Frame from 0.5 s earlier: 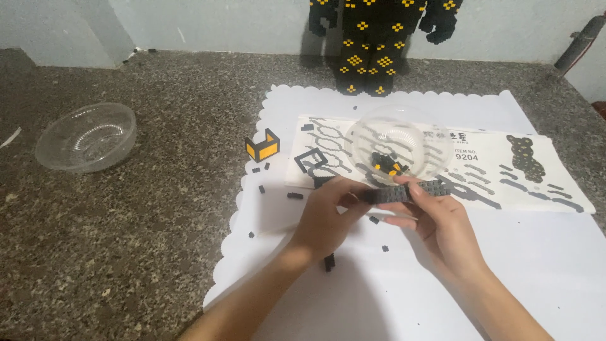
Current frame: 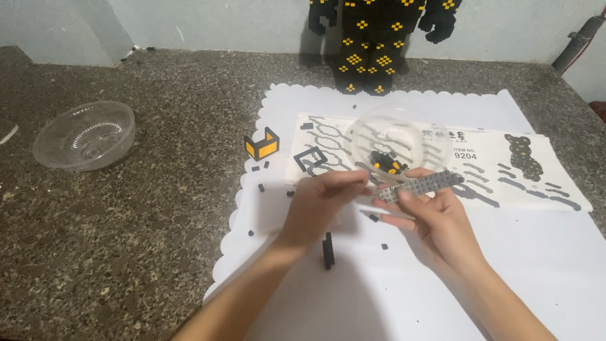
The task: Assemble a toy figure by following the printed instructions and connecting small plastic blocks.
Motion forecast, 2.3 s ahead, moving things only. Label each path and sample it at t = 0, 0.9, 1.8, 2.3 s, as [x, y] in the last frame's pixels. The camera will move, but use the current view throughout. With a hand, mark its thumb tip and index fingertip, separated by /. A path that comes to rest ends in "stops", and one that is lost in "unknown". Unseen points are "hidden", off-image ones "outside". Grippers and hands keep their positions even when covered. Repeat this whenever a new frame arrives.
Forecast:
long black block strip: [419, 186] [411, 193] [411, 197] [408, 193]
left hand: [359, 187]/[367, 177] [375, 195]/[372, 191] [377, 196]/[374, 191] [371, 197]/[369, 190]
right hand: [402, 198]/[398, 181] [381, 216]/[383, 189] [376, 217]/[380, 195] [383, 213]/[390, 197]

